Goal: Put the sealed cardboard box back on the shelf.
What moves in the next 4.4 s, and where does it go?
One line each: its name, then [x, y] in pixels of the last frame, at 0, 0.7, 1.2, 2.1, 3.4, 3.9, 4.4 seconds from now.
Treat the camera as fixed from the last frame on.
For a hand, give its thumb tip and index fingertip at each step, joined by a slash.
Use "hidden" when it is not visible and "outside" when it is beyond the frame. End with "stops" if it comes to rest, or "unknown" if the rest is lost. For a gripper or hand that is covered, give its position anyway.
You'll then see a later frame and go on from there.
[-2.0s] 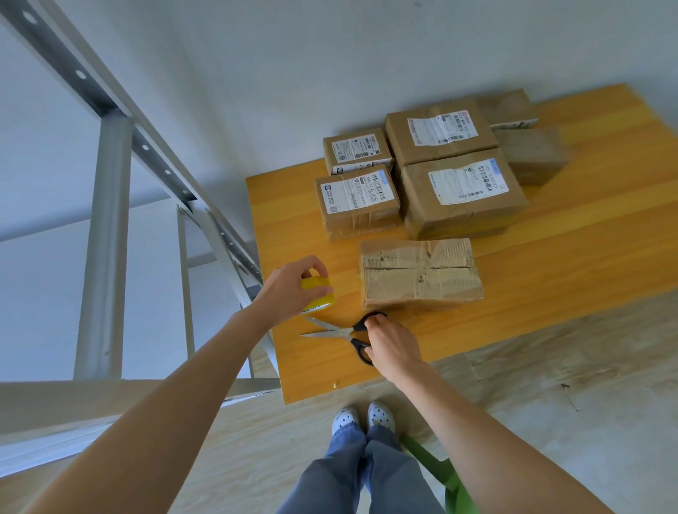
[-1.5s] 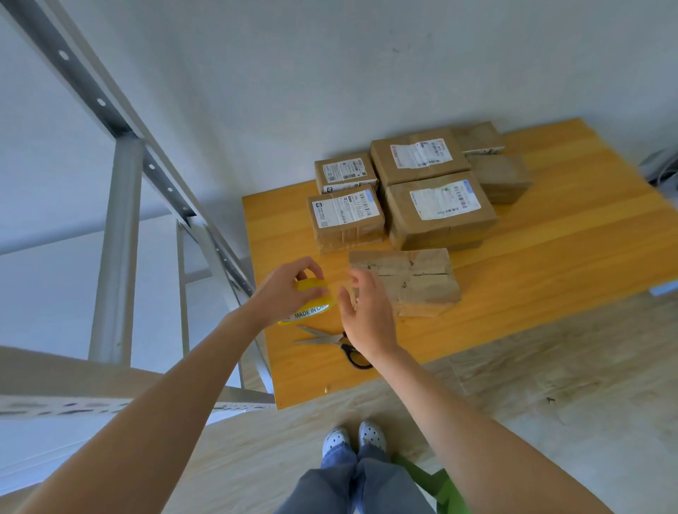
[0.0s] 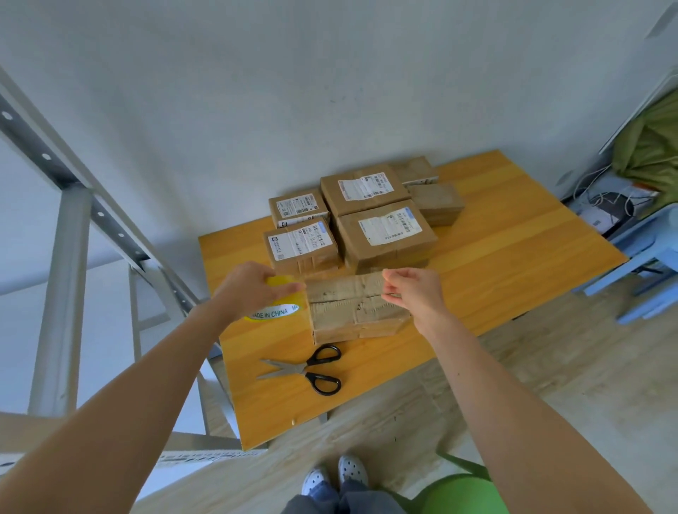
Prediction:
left hand: [303, 282]/[275, 295] [302, 273]/[285, 274] [304, 276]/[286, 278] [306, 278]/[287, 284] [306, 286]/[283, 296] [292, 297]/[293, 285] [293, 303]/[293, 292]
right hand: [386, 273]/[383, 277] [398, 268]/[394, 276] [395, 266]/[395, 276] [396, 265]/[404, 274] [299, 295]/[310, 263] [303, 296]/[306, 266] [303, 302]/[304, 284]

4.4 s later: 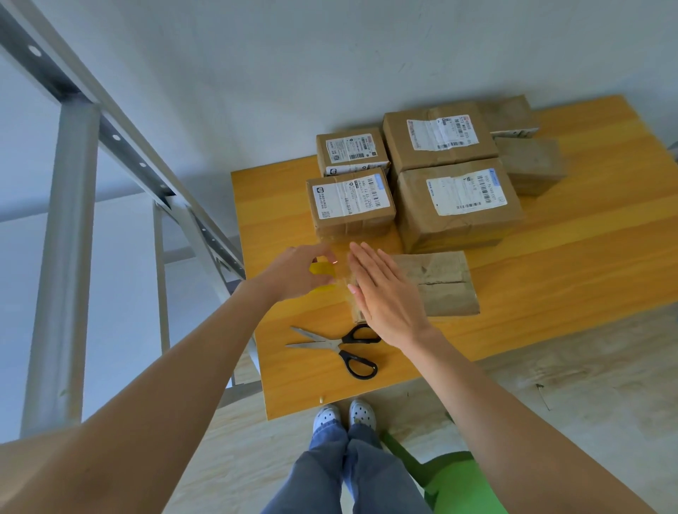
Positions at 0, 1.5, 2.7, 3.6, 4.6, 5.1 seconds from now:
yellow tape roll: [315, 273] [307, 277] [292, 291] [295, 316] stops
black-handled scissors: [337, 344] [354, 331] [351, 326] [360, 340] [382, 344] [382, 344]
left hand: [336, 276]/[336, 262] [329, 272]/[334, 260] [309, 287]/[306, 284] [333, 323]/[332, 303] [387, 260]/[375, 229] [387, 255]/[378, 232]
right hand: [350, 281]/[352, 256] [335, 332]/[348, 358] [334, 335]/[361, 357] [371, 352]/[378, 344] [394, 248]/[396, 217] [406, 257]/[414, 226]

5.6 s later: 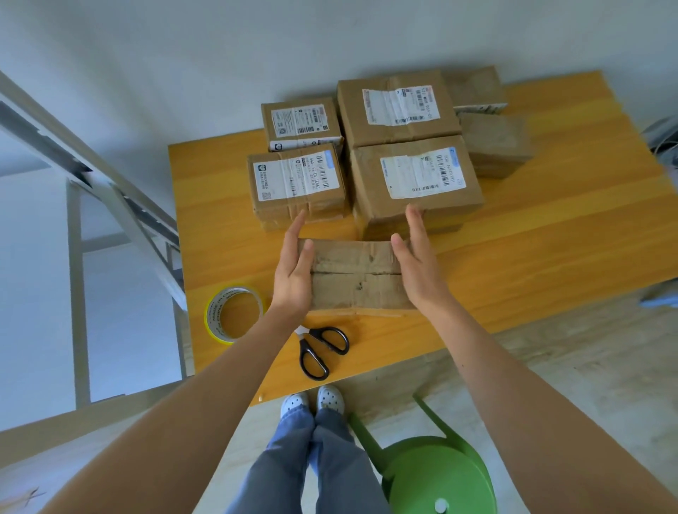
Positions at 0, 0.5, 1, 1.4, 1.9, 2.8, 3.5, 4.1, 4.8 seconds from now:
yellow tape roll: [235, 314] [235, 314] [235, 314] [235, 314] [239, 312] [241, 290] [245, 299] [242, 289] [257, 275]
left hand: [308, 239]/[303, 209] [350, 287]/[345, 246] [354, 293]/[336, 253] [294, 279]/[297, 247] [241, 340]/[249, 327] [234, 292]/[225, 305] [250, 262]/[237, 288] [258, 262]/[250, 279] [263, 247]/[267, 255]
right hand: [393, 232]/[409, 204] [333, 325]/[356, 245] [368, 313]/[380, 243] [366, 322]/[374, 249] [288, 358]/[274, 318] [275, 268]/[276, 257] [305, 251]/[307, 250] [319, 261]/[319, 271] [323, 265]/[354, 246]

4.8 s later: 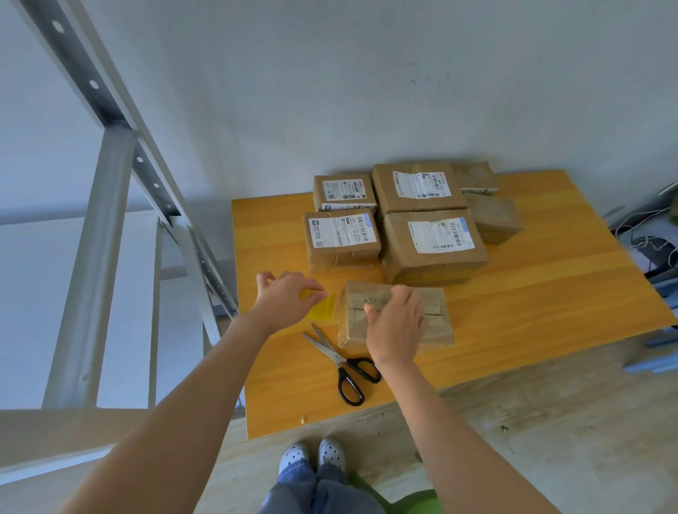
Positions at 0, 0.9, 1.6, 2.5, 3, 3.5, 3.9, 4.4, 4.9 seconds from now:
yellow tape roll: [314, 305] [324, 298] [392, 261] [423, 264] [371, 248] [364, 260] [366, 269] [365, 270] [372, 245]
taped cardboard box without a label: [395, 315] [398, 313] [413, 310] [413, 311] [422, 306] [423, 305] [421, 303] [422, 305] [402, 300]
left hand: [325, 282]/[324, 289] [343, 292]/[327, 280] [373, 258]/[377, 232] [403, 255]/[413, 238] [352, 246]/[371, 210] [344, 255]/[361, 231] [345, 264]/[360, 242] [348, 263]/[368, 233] [354, 236]/[367, 204]
right hand: [371, 300]/[395, 286] [346, 331]/[354, 256] [404, 321]/[426, 249] [409, 324]/[433, 256] [430, 329]/[457, 265] [430, 327]/[458, 264] [423, 329]/[459, 257] [373, 308]/[396, 235] [372, 292]/[404, 221]

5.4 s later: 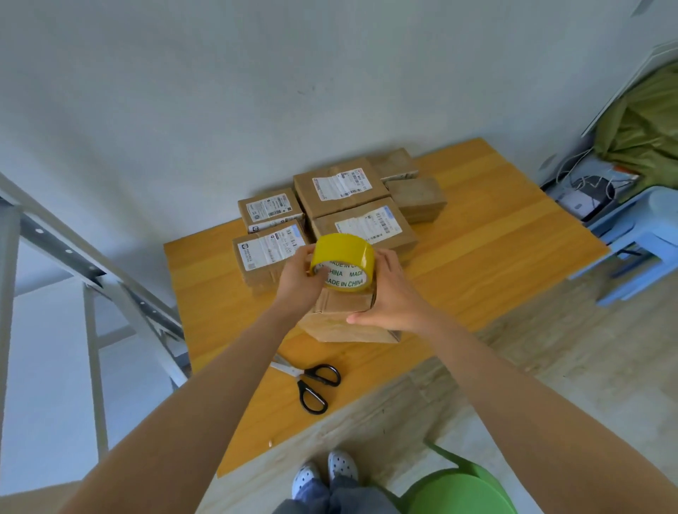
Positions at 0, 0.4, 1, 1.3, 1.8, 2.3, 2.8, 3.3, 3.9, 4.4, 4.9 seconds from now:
yellow tape roll: [342, 263] [377, 277] [317, 282] [322, 282] [316, 283] [282, 292] [287, 300] [288, 303] [279, 299] [262, 268] [314, 269]
taped cardboard box without a label: [347, 312] [357, 317] [361, 311] [363, 312] [361, 312] [360, 311] [360, 311] [369, 312] [356, 308] [304, 302] [337, 305]
left hand: [324, 263]/[322, 247] [350, 278]/[355, 262] [296, 278]/[318, 244] [298, 281]/[305, 254] [291, 286]/[296, 264] [256, 295]/[271, 268] [263, 304]/[278, 278] [262, 311]/[274, 287] [253, 305]/[271, 262] [238, 261]/[242, 231] [295, 269]/[291, 240]
right hand: [344, 319]/[361, 255] [376, 330]/[387, 272] [390, 337]/[398, 275] [387, 342]/[399, 274] [371, 336]/[389, 268] [375, 337]/[390, 270] [371, 336]/[390, 266] [320, 336]/[330, 266] [301, 331]/[306, 265] [281, 310]/[296, 237] [328, 320]/[336, 255]

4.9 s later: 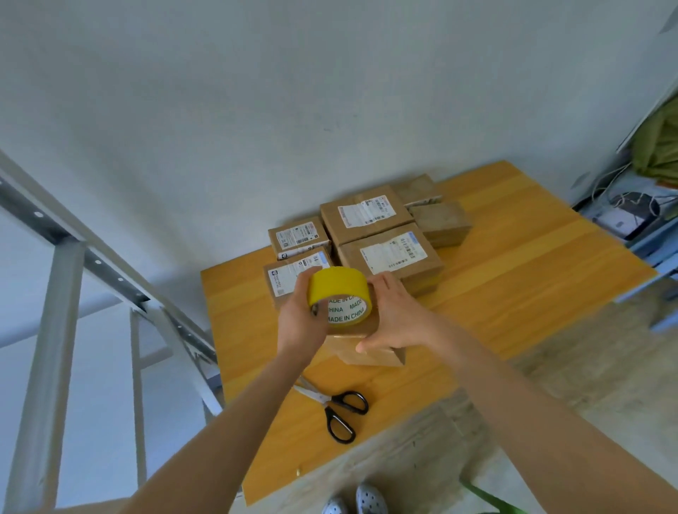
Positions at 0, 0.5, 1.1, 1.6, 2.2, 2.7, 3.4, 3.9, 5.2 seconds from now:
yellow tape roll: [340, 296] [329, 288] [318, 302] [323, 317] [319, 320] [323, 316] [316, 316] [314, 319] [312, 308]
black-handled scissors: [326, 401] [326, 401] [326, 401] [326, 401] [326, 401] [327, 400] [339, 401] [365, 389] [357, 340]
taped cardboard box without a label: [363, 331] [374, 320] [388, 318] stops
left hand: [322, 295]/[318, 267] [309, 287]/[328, 248] [296, 310]/[330, 269] [305, 314]/[324, 274] [338, 333]/[339, 293] [347, 324]/[344, 296] [342, 323]/[343, 298] [343, 323]/[345, 299] [336, 314]/[344, 292]
right hand: [355, 346]/[361, 281] [382, 340]/[386, 274] [404, 341]/[402, 275] [408, 341]/[402, 273] [373, 370]/[364, 340] [338, 407]/[343, 393] [343, 414]/[358, 407] [347, 407]/[362, 411] [336, 338]/[350, 372]

